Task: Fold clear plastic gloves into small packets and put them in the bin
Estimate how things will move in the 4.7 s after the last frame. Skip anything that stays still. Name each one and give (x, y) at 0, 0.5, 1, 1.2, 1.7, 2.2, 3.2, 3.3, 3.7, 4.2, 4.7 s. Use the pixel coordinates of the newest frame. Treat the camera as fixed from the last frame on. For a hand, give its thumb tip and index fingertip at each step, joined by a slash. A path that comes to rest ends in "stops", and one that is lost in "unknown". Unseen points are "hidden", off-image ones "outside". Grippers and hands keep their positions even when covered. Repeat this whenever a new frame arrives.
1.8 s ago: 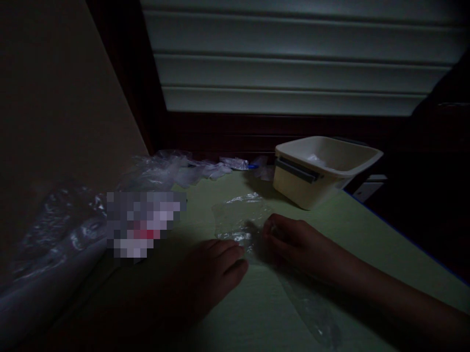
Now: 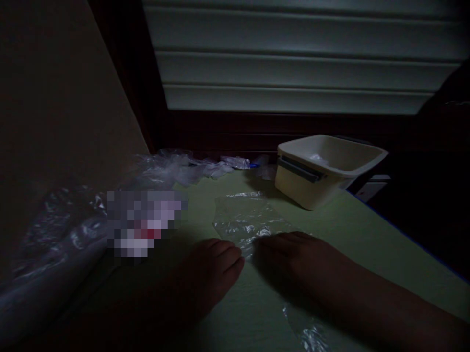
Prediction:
left hand: (239, 264)/(243, 267) (233, 258)/(235, 268) (240, 267)/(241, 271) (240, 269)/(241, 272) (238, 265)/(238, 273) (241, 269)/(240, 277) (239, 269)/(238, 280) (239, 269)/(237, 279) (239, 269)/(238, 279) (241, 275)/(242, 277) (244, 272)/(243, 273)

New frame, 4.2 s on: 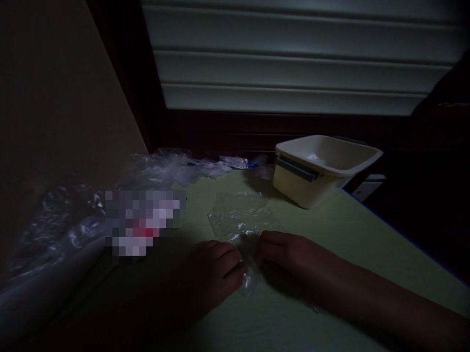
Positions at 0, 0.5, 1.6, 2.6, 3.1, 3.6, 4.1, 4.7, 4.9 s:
left hand: (240, 272)/(241, 274) (242, 270)/(242, 270) (241, 266)/(239, 270) (243, 266)/(241, 270) (242, 266)/(242, 268) (237, 263)/(236, 272) (224, 256)/(227, 267) (240, 272)/(238, 288) (237, 272)/(236, 288)
right hand: (265, 262)/(255, 271) (265, 286)/(257, 265) (260, 238)/(259, 244) (257, 243)/(247, 239) (256, 255)/(247, 246) (259, 241)/(253, 241) (263, 241)/(257, 245) (273, 271)/(259, 279) (291, 308)/(264, 306)

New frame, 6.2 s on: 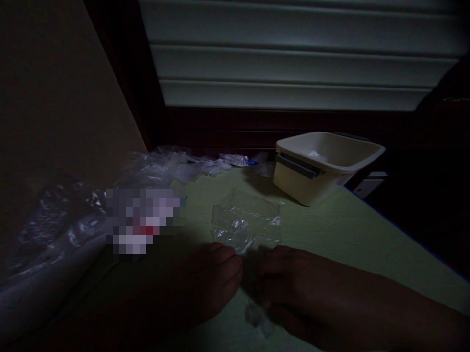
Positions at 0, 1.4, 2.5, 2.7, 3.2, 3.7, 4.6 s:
left hand: (237, 274)/(234, 286) (242, 273)/(242, 280) (246, 271)/(242, 275) (246, 270)/(240, 274) (245, 270)/(240, 272) (245, 271)/(241, 273) (243, 267)/(242, 268)
right hand: (275, 311)/(271, 325) (270, 243)/(269, 250) (256, 256)/(252, 253) (257, 256)/(255, 258) (261, 259)/(240, 249) (254, 256)/(252, 259) (262, 251)/(246, 240)

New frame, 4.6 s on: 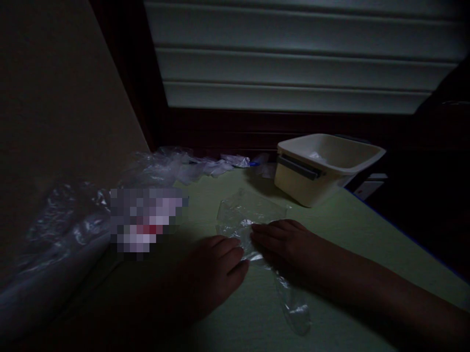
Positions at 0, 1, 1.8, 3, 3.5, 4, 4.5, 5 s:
left hand: (246, 266)/(244, 267) (239, 265)/(237, 276) (241, 269)/(237, 278) (244, 268)/(241, 277) (243, 269)/(241, 276) (241, 269)/(238, 280) (242, 268)/(237, 280) (248, 263)/(257, 257)

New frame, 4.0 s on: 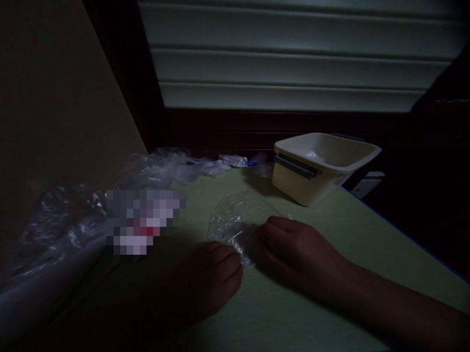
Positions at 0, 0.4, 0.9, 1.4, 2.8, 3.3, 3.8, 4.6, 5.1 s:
clear plastic glove: (245, 227) (245, 227) (247, 226) (246, 226) (244, 226) (244, 224) (241, 225) (234, 228) (234, 233)
left hand: (238, 270)/(235, 280) (239, 268)/(234, 281) (244, 263)/(253, 257) (240, 272)/(253, 265) (232, 264)/(235, 269) (233, 268)/(240, 263) (234, 264)/(229, 260) (231, 253)/(225, 249) (231, 258)/(223, 258)
right hand: (260, 245)/(262, 252) (257, 266)/(251, 269) (257, 268)/(256, 271) (257, 268)/(257, 272) (287, 231)/(273, 235) (263, 273)/(253, 272) (268, 264)/(262, 266) (265, 267)/(255, 269) (267, 263)/(265, 269)

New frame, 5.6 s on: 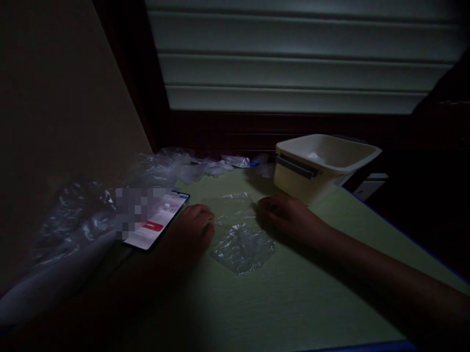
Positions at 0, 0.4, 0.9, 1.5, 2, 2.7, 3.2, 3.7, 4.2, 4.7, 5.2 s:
clear plastic glove: (239, 234) (246, 240) (252, 250) (246, 247) (244, 248) (246, 244) (249, 244) (249, 245) (250, 245) (249, 249) (247, 250)
left hand: (210, 222)/(215, 220) (218, 236)/(220, 239) (214, 223)/(216, 211) (215, 212)/(212, 214) (212, 212)/(210, 214) (209, 212)/(211, 217) (207, 218)/(215, 221) (205, 220)/(214, 222) (207, 227)/(217, 222) (212, 238)/(220, 234) (212, 243)/(218, 238)
right hand: (266, 213)/(259, 211) (261, 208)/(255, 199) (259, 208)/(255, 206) (259, 206)/(257, 194) (256, 212)/(257, 211) (259, 204)/(256, 206) (267, 208)/(259, 209) (262, 216)/(248, 211) (257, 226)/(246, 226) (244, 231)/(232, 220) unknown

